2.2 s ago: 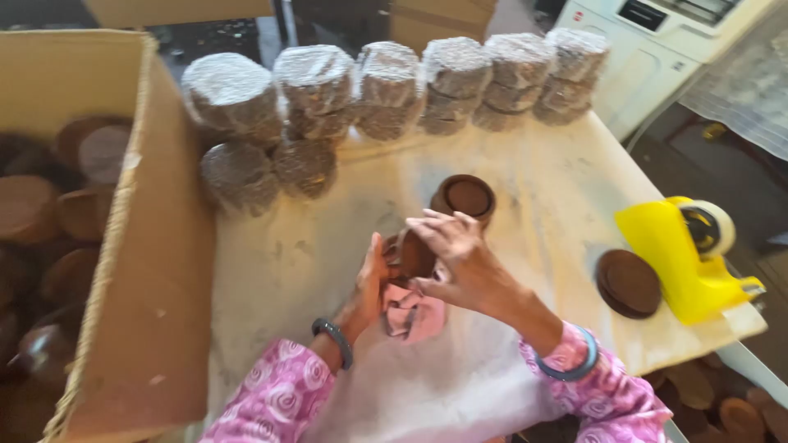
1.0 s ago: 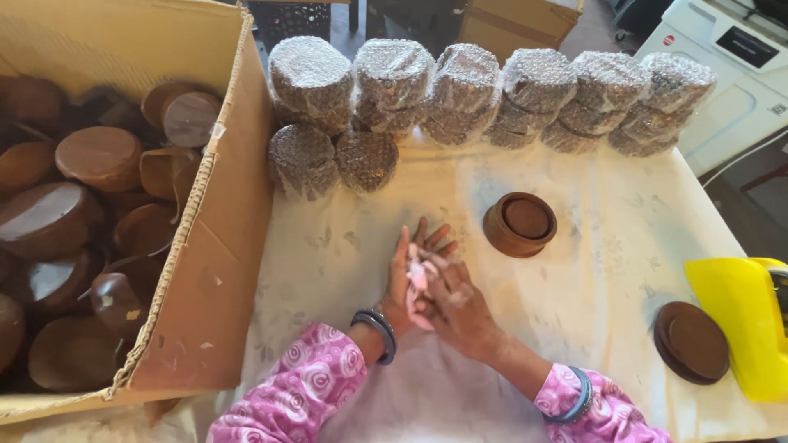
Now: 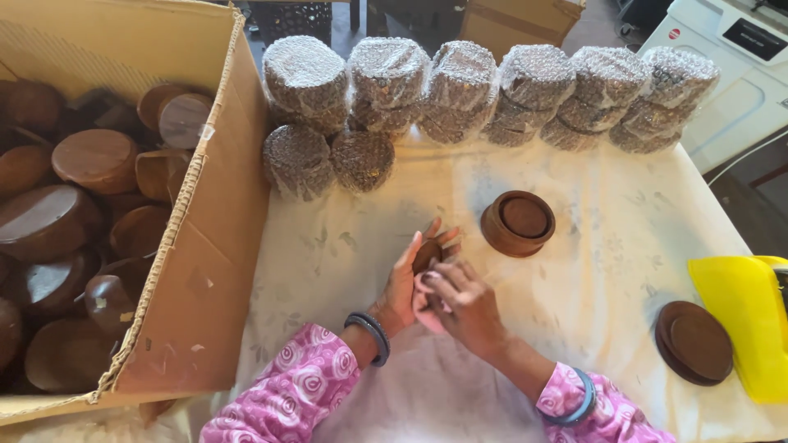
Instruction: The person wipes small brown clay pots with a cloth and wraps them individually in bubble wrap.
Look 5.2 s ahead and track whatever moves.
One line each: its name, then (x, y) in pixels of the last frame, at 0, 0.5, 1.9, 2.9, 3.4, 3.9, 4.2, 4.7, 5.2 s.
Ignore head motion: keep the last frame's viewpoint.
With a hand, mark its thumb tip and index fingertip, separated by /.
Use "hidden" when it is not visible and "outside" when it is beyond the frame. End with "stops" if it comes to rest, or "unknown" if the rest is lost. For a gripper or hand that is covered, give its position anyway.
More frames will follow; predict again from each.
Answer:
small brown clay dish: (426, 256) (422, 258) (428, 260) (449, 246) (425, 245) (427, 250) (419, 251) (438, 265) (436, 270)
pink cloth: (427, 303) (431, 300) (446, 274) (476, 252) (446, 273) (439, 288) (459, 259) (457, 249) (455, 250)
left hand: (416, 233)/(442, 220) (412, 233)/(440, 218) (433, 246)/(459, 241) (440, 246)/(437, 248) (404, 225)/(444, 232) (409, 227)/(430, 216) (390, 222)/(427, 214) (426, 239)/(460, 235) (432, 245)/(459, 240)
right hand: (436, 293)/(427, 274) (435, 289)/(427, 270) (455, 266)/(456, 254) (478, 242)/(476, 233) (441, 275)/(444, 246) (438, 291)/(435, 265) (456, 271)/(462, 246) (454, 255)/(466, 230) (449, 263)/(459, 236)

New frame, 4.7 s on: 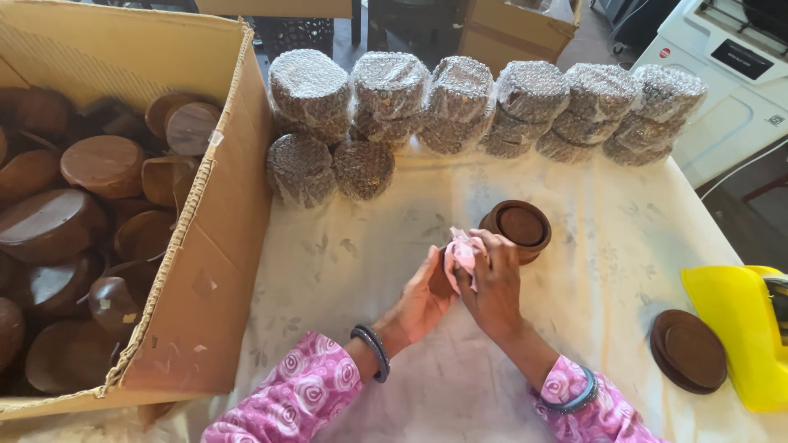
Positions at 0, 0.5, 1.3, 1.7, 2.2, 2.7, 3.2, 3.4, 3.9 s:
small brown clay dish: (442, 273) (440, 279) (438, 287) (435, 290) (437, 286) (439, 281) (441, 275) (433, 269) (450, 262)
pink cloth: (462, 257) (458, 257) (457, 265) (446, 282) (448, 285) (454, 279) (462, 283) (452, 290) (480, 266)
left hand: (431, 248)/(464, 244) (436, 254)/(463, 250) (425, 253)/(459, 254) (428, 256)/(460, 250) (432, 259)/(462, 272) (441, 269)/(462, 277) (429, 255)/(439, 263) (414, 249)/(426, 267) (437, 254)/(441, 255)
right hand: (458, 264)/(470, 240) (453, 272)/(463, 245) (454, 273)/(460, 245) (442, 287)/(446, 263) (445, 290)/(446, 266) (451, 287)/(454, 260) (469, 266)/(461, 268) (457, 271)/(452, 281) (478, 253)/(474, 253)

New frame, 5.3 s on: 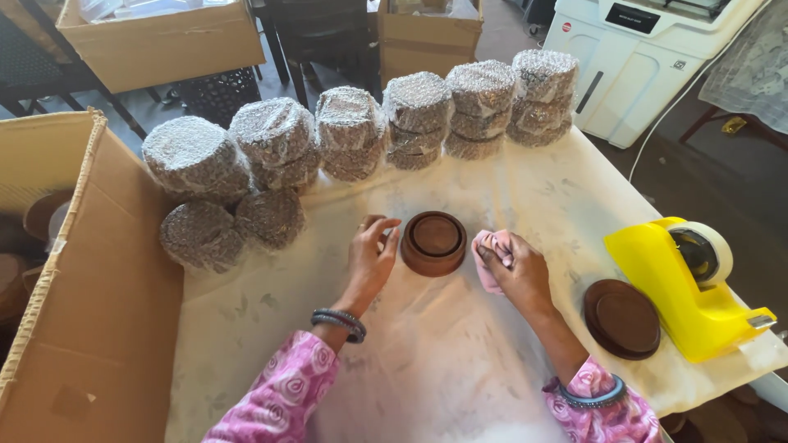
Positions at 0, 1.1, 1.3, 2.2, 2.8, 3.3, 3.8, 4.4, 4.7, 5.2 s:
pink cloth: (491, 258) (455, 290) (454, 286) (553, 306) (549, 323) stops
left hand: (398, 230)/(399, 223) (369, 306)/(347, 258) (373, 329)/(349, 286) (372, 320)/(353, 279) (368, 348)/(357, 302) unknown
right hand: (482, 247)/(495, 246) (452, 289)/(448, 273) (447, 304)/(447, 283) (543, 327)/(548, 294) (449, 316)/(447, 267) (366, 299)/(366, 239) (368, 296)/(369, 253) (371, 279)/(378, 242) (375, 275)/(380, 241) (361, 294)/(366, 258)

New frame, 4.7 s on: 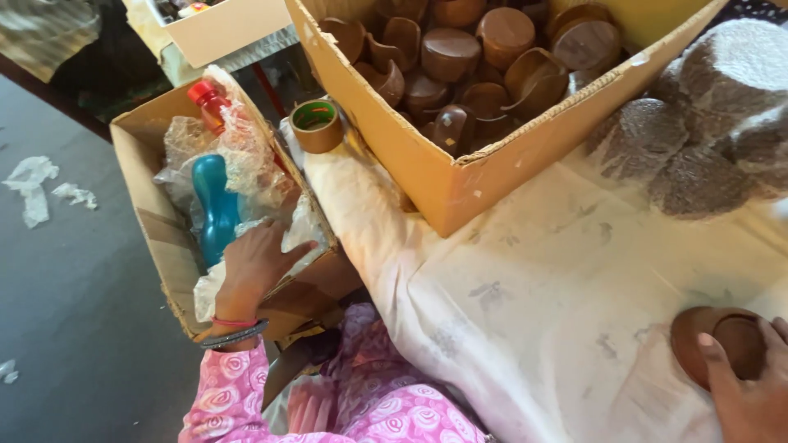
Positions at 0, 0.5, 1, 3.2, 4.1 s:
bubble wrap sheet: (234, 271) (222, 266) (525, 246) (729, 371) (735, 367)
left hand: (312, 247)/(286, 232) (266, 218)/(263, 220) (592, 306)/(605, 295) unknown
right hand: (707, 346)/(762, 338) (702, 347)/(755, 337) (688, 354)/(737, 343) outside (734, 417)/(755, 407)

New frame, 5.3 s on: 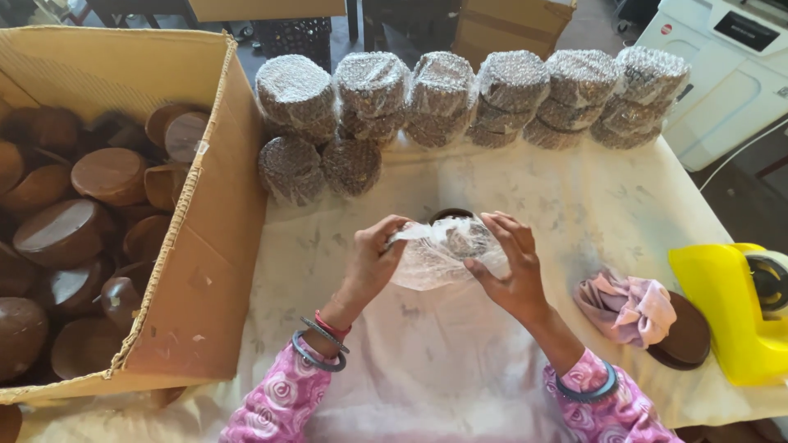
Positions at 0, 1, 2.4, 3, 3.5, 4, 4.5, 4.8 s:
bubble wrap sheet: (446, 251) (454, 258) (467, 243) (462, 239) (456, 240) (462, 247) (457, 244) (449, 245)
left hand: (404, 236)/(409, 223) (399, 234)/(395, 230) (425, 294)/(420, 262) (462, 206)/(438, 178) (421, 185)/(413, 185) (456, 280)/(443, 203) (421, 287)/(413, 214) (423, 288)/(413, 213)
right hand: (471, 257)/(488, 215) (519, 230)/(520, 226) (499, 258)/(495, 235) (493, 268)/(468, 254) (493, 278)/(470, 241) (495, 251)/(498, 221) (510, 240)/(517, 205) (452, 236)/(452, 206)

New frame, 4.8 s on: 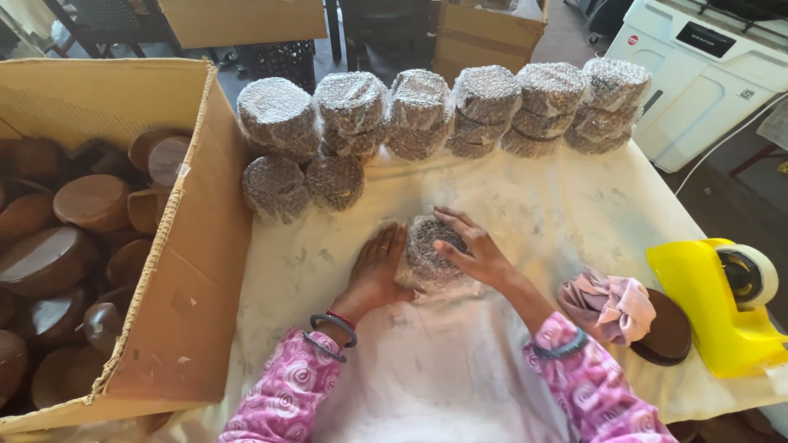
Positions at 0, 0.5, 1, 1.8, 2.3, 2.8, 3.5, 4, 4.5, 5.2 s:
bubble wrap sheet: (437, 253) (442, 254) (452, 255) (447, 251) (441, 256) (452, 287) (460, 277) (462, 268) (449, 279) (431, 288)
left hand: (413, 297)/(401, 224) (418, 299)/(401, 225) (440, 252)/(440, 212) (433, 286)/(430, 212) (436, 269)/(419, 230) (419, 264)/(409, 260) (392, 227)/(384, 223) (418, 217)/(420, 200) (417, 227)/(419, 222) (405, 227)/(402, 227)
right hand: (439, 244)/(438, 214) (466, 227)/(457, 213) (465, 227)/(459, 212) (455, 294)/(470, 216) (453, 264)/(464, 233) (490, 243)/(480, 256) (510, 227)/(508, 215) (457, 218)/(452, 200) (456, 241)/(452, 222) (435, 275)/(437, 244)

